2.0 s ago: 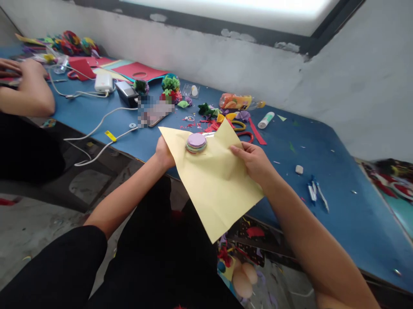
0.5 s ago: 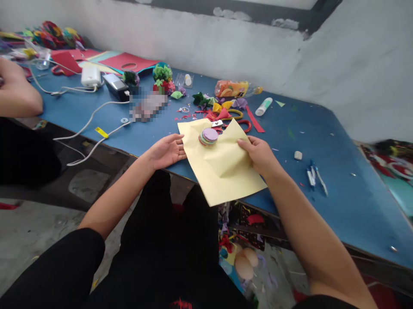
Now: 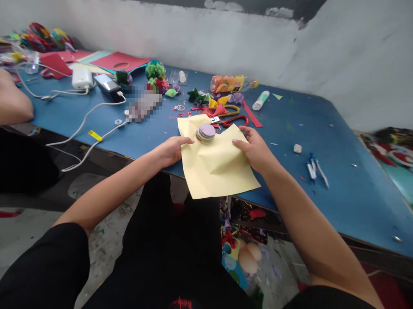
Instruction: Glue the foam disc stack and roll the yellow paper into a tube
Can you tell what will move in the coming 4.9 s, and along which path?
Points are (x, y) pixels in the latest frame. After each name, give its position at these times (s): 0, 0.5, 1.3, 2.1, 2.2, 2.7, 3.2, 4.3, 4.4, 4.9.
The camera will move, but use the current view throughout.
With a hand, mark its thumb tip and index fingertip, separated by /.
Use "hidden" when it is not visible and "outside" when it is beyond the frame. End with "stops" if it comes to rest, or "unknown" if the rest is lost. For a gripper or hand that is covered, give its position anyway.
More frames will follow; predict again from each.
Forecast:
multicolored foam disc stack: (206, 133) (214, 132) (219, 134) (221, 133) (222, 134) (223, 133) (223, 132) (226, 138) (226, 138) (232, 137)
left hand: (194, 143)/(199, 138) (204, 139)/(205, 135) (210, 141)/(211, 138) (213, 142)/(211, 138) (214, 142)/(212, 138) (214, 143)/(212, 138) (212, 143)/(212, 139) (212, 144)/(215, 136) (212, 144)/(215, 137) (208, 144)/(208, 141)
right hand: (231, 139)/(237, 127) (224, 144)/(234, 121) (213, 146)/(226, 123) (219, 144)/(227, 122) (218, 144)/(227, 122) (217, 144)/(228, 121) (221, 143)/(228, 120) (225, 139)/(232, 119) (225, 138)/(232, 118) (237, 132)/(248, 116)

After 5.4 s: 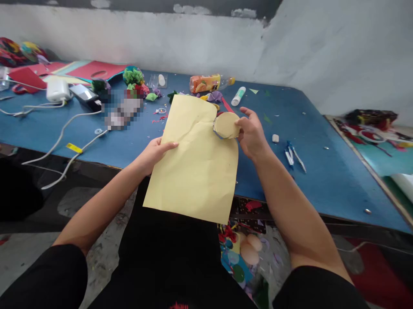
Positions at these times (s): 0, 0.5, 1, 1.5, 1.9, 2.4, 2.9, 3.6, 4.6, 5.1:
yellow paper sheet: (194, 163) (184, 166) (176, 165) (174, 165) (171, 162) (166, 161) stops
multicolored foam disc stack: (226, 126) (240, 114) (301, 113) (253, 149) (218, 175) (189, 162) (193, 167) (212, 169) (189, 154) (186, 154)
left hand: (179, 144)/(181, 142) (170, 145)/(171, 141) (159, 144)/(164, 136) (153, 138)/(163, 132) (154, 139)/(164, 132) (151, 139)/(161, 131) stops
right hand: (233, 118)/(239, 108) (249, 111)/(257, 103) (306, 93)/(339, 67) unknown

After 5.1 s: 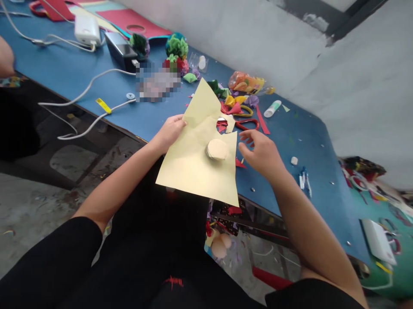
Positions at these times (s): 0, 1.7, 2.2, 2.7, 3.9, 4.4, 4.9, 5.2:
yellow paper sheet: (199, 150) (195, 153) (204, 163) stops
multicolored foam disc stack: (217, 151) (230, 156) stops
large scissors with red and yellow handles: (243, 118) (243, 118) (243, 118) (247, 119) (312, 186) (334, 189) (317, 189) (313, 191)
left hand: (185, 125)/(197, 120) (200, 104)/(199, 88) unknown
right hand: (239, 143)/(235, 137) (227, 136)/(233, 128) (271, 150)/(266, 151) (256, 133)/(252, 121) (305, 192)/(297, 191) (368, 189)/(315, 196) (300, 194)/(320, 194) (292, 201)/(320, 190)

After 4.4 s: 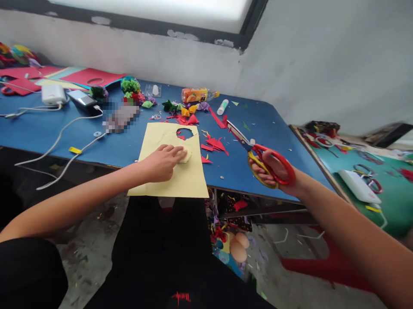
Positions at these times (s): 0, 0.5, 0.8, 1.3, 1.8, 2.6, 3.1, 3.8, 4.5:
large scissors with red and yellow handles: (257, 154) (258, 160) (256, 161) (280, 171) (302, 183) (258, 195) (221, 184) (248, 163) (239, 166)
left hand: (169, 167)/(186, 154) (171, 169)/(187, 153) (187, 151)/(191, 138) (214, 144)/(211, 146) (251, 156)/(242, 164) (197, 138)/(192, 142) (183, 166)/(186, 163) (188, 158)/(185, 162) (180, 162)/(186, 162)
right hand: (268, 147)/(257, 165) (249, 168)/(267, 162) (246, 175)/(264, 159) (269, 185)/(290, 168) (287, 198)/(311, 180) (286, 197)/(249, 216) (223, 179)/(225, 199) (236, 163)/(242, 173) (198, 153)/(199, 157)

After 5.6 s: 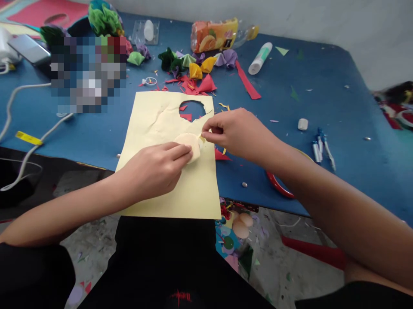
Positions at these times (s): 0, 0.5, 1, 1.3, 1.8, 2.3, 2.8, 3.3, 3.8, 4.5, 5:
yellow paper sheet: (171, 156) (171, 156) (171, 156) (171, 156) (171, 156) (171, 156) (171, 156) (171, 156) (171, 156) (168, 153) (163, 137)
small yellow paper scrap: (203, 138) (218, 121) (207, 125) (200, 131) (199, 131) (199, 131) (199, 131) (199, 131) (199, 131) (199, 131) hidden
left hand: (180, 160)/(193, 158) (180, 160)/(193, 158) (177, 162)/(193, 158) (172, 158)/(193, 158) (175, 161)/(193, 161) (175, 162)/(199, 148) (186, 167)/(211, 138) (241, 165)/(250, 126) (244, 164)/(246, 128) (171, 90)/(170, 93) (168, 91)/(169, 96)
right hand: (203, 131)/(205, 138) (220, 116)/(218, 121) (212, 120)/(208, 125) (204, 128)/(202, 132) (204, 137)/(206, 141) (256, 113)/(252, 115) (265, 115)/(259, 116) (284, 106)/(275, 110) (276, 109)/(264, 112) (188, 207)/(181, 206) (189, 144)/(191, 147)

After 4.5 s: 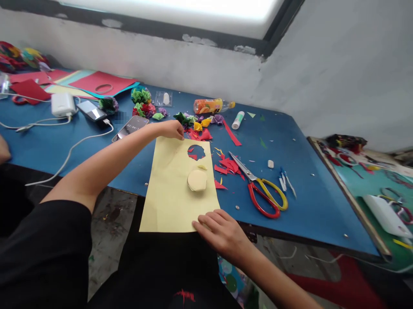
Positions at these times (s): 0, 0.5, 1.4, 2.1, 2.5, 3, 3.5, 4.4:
yellow paper sheet: (181, 184) (179, 173) (183, 177) (181, 168) (180, 166) (180, 170) (184, 175) (185, 167)
left hand: (183, 140)/(181, 140) (185, 145)/(184, 147) (183, 161)/(180, 163) (176, 132)/(173, 136) (164, 154)/(169, 155) (163, 161)/(166, 162) (154, 171)/(177, 171) (162, 154)/(163, 149)
right hand: (201, 225)/(194, 225) (200, 180)/(200, 181) (199, 174)/(199, 174) (194, 187)/(196, 189) (193, 186)/(195, 187) (193, 186)/(195, 188) (190, 199)/(194, 183) (197, 197)/(199, 181)

